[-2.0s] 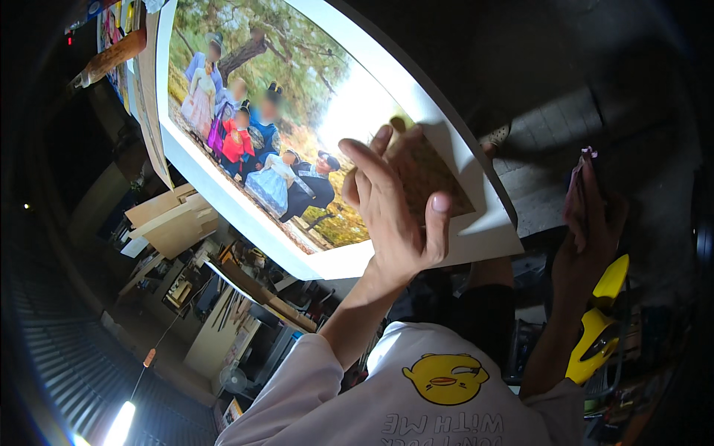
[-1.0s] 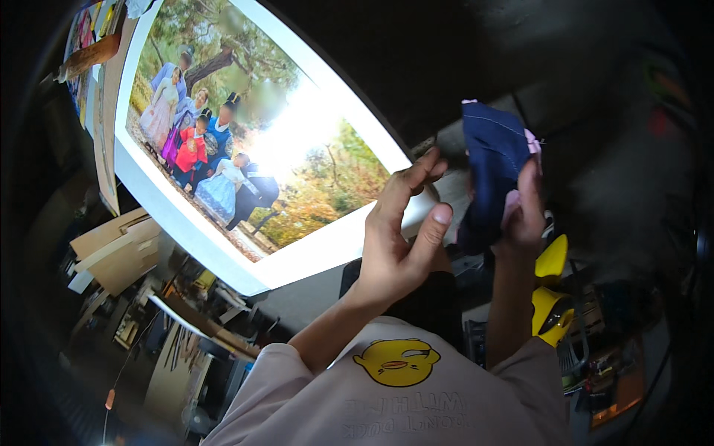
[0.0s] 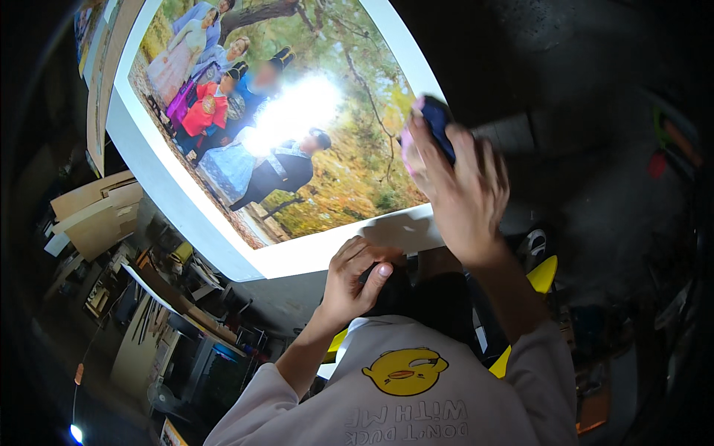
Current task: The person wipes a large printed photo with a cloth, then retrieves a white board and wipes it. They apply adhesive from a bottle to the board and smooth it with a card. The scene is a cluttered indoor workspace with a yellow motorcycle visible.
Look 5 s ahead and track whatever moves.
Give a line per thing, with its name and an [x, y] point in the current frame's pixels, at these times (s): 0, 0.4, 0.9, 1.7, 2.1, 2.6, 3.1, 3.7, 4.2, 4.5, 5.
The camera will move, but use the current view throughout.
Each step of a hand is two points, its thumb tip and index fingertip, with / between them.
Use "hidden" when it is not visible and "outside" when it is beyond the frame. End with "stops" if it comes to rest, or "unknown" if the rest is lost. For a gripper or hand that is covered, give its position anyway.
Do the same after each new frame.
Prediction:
navy and beige cloth with pink trim: [430, 136] [416, 139] [429, 153] [483, 192] [514, 171] [586, 238] [565, 237] [548, 220] [344, 120] [353, 99] outside
left hand: [395, 263]/[396, 254] [383, 264]/[385, 251] [384, 279]/[385, 260] [316, 237]/[312, 211] [273, 216]/[278, 197] [269, 161]/[236, 127] [475, 253]/[494, 191] [492, 150]/[464, 60] [273, 180]/[260, 141] [279, 174]/[260, 139] [452, 148]/[393, 98]
right hand: [423, 172]/[410, 122] [437, 182]/[419, 135] [436, 174]/[418, 125] [439, 190]/[428, 147] [417, 181]/[419, 145] [477, 273]/[489, 241] [514, 255]/[523, 223] [525, 243]/[533, 213] [402, 183]/[385, 148] [422, 171]/[412, 130] [516, 74]/[477, 3]

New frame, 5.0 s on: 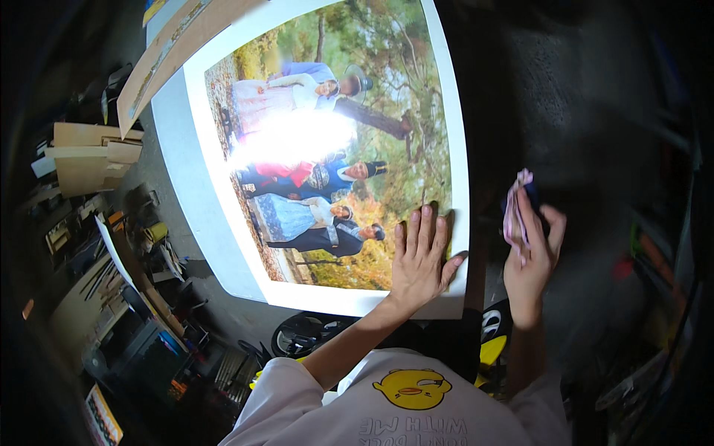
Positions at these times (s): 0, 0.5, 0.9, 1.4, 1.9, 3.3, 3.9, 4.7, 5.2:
navy and beige cloth with pink trim: [519, 212] [587, 183] [595, 163] [563, 111] outside outside hidden hidden hidden
left hand: [457, 258]/[432, 215] [362, 71]/[305, 62] [373, 287]/[379, 293] [375, 307]/[385, 324] [385, 302]/[382, 300] outside/[325, 432] [220, 388]/[215, 370] [144, 302]/[145, 301] [125, 258]/[120, 260]
right hand: [516, 233]/[517, 193] [578, 212]/[572, 183] [590, 185]/[584, 164] [569, 142]/[554, 115] outside outside [228, 389]/[219, 383] [148, 275]/[151, 271] [126, 261]/[128, 258]

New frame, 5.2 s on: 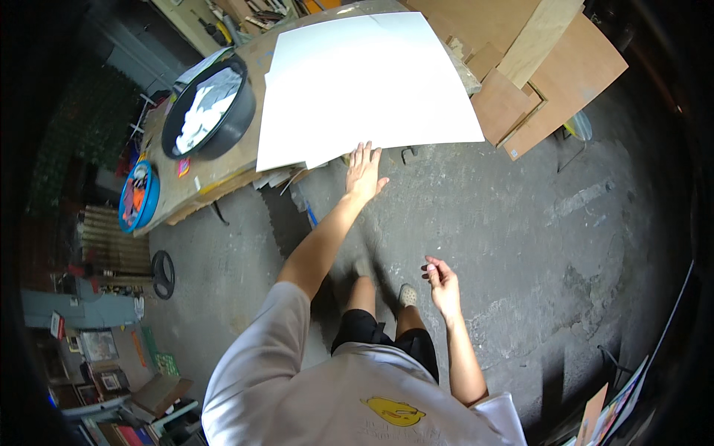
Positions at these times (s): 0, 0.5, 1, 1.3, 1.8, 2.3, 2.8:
white board with dark red underside: [363, 91] [359, 43] [318, 24] [308, 12] [311, 16] [319, 29] [338, 30]
thin white paper sheets: hidden [373, 100] [365, 83] [358, 85] [360, 68] [346, 60] [346, 83]
left hand: [385, 175]/[378, 145] [367, 63]/[362, 68] outside outside outside outside outside
right hand: [429, 264]/[426, 258] [378, 157]/[379, 161] [361, 141]/[376, 150] [360, 138]/[373, 150] [386, 110]/[378, 109] [366, 79]/[366, 81] [364, 116]/[360, 121]

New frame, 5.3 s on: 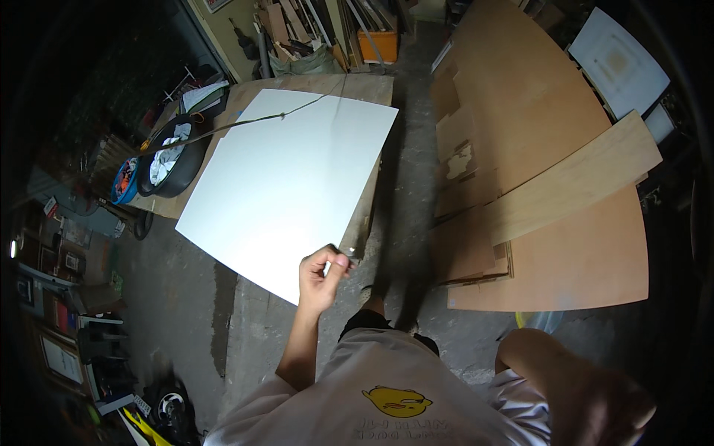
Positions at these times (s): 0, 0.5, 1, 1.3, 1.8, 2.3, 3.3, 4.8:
left hand: [342, 256]/[341, 269] [368, 297]/[372, 256] [427, 209]/[419, 211] [560, 323]/[556, 338] unknown

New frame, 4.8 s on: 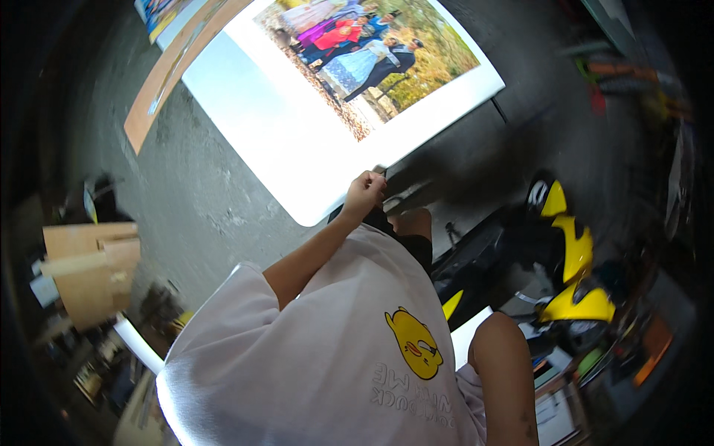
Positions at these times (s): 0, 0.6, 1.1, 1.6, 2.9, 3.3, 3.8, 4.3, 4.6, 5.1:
large printed family photo with white border: [363, 50] [369, 38] [381, 16] outside hidden hidden hidden hidden hidden outside
left hand: [381, 177]/[381, 181] [346, 139]/[337, 150] [358, 110]/[360, 112] [418, 7]/[419, 10] outside outside outside outside outside outside

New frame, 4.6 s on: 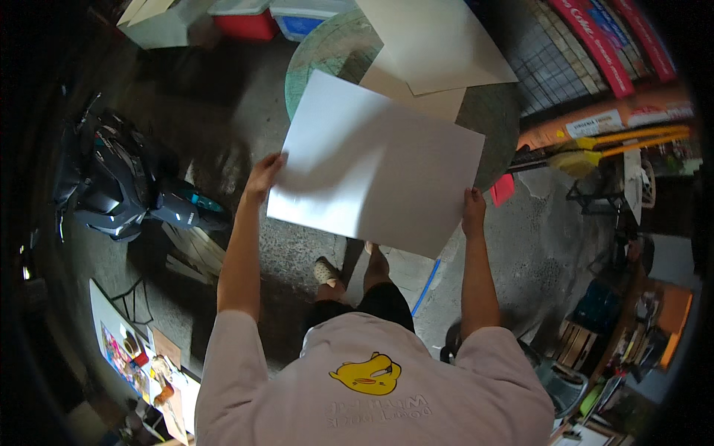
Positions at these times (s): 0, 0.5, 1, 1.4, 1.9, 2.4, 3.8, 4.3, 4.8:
large printed family photo with white border: [377, 165] [364, 157] [308, 186] [308, 186] hidden hidden hidden hidden hidden
navy and beige cloth with pink trim: [162, 369] [162, 369] [162, 369] [162, 369] [161, 365] [147, 346] [266, 427] [256, 439] [265, 430]
left hand: [283, 162]/[287, 162] [279, 244]/[282, 248] [312, 333]/[317, 336] [326, 395]/[343, 388] [302, 409]/[309, 404] [182, 366]/[187, 375] [299, 434]/[314, 436] [298, 432]/[309, 431] [298, 431]/[308, 431]
right hand: [466, 189]/[462, 186] [457, 176]/[458, 176] [372, 135]/[370, 131] [224, 325]/[223, 322] [169, 368]/[165, 365] [139, 351]/[142, 349] [266, 428]/[272, 435] [262, 439]/[264, 445] [266, 434]/[269, 440]

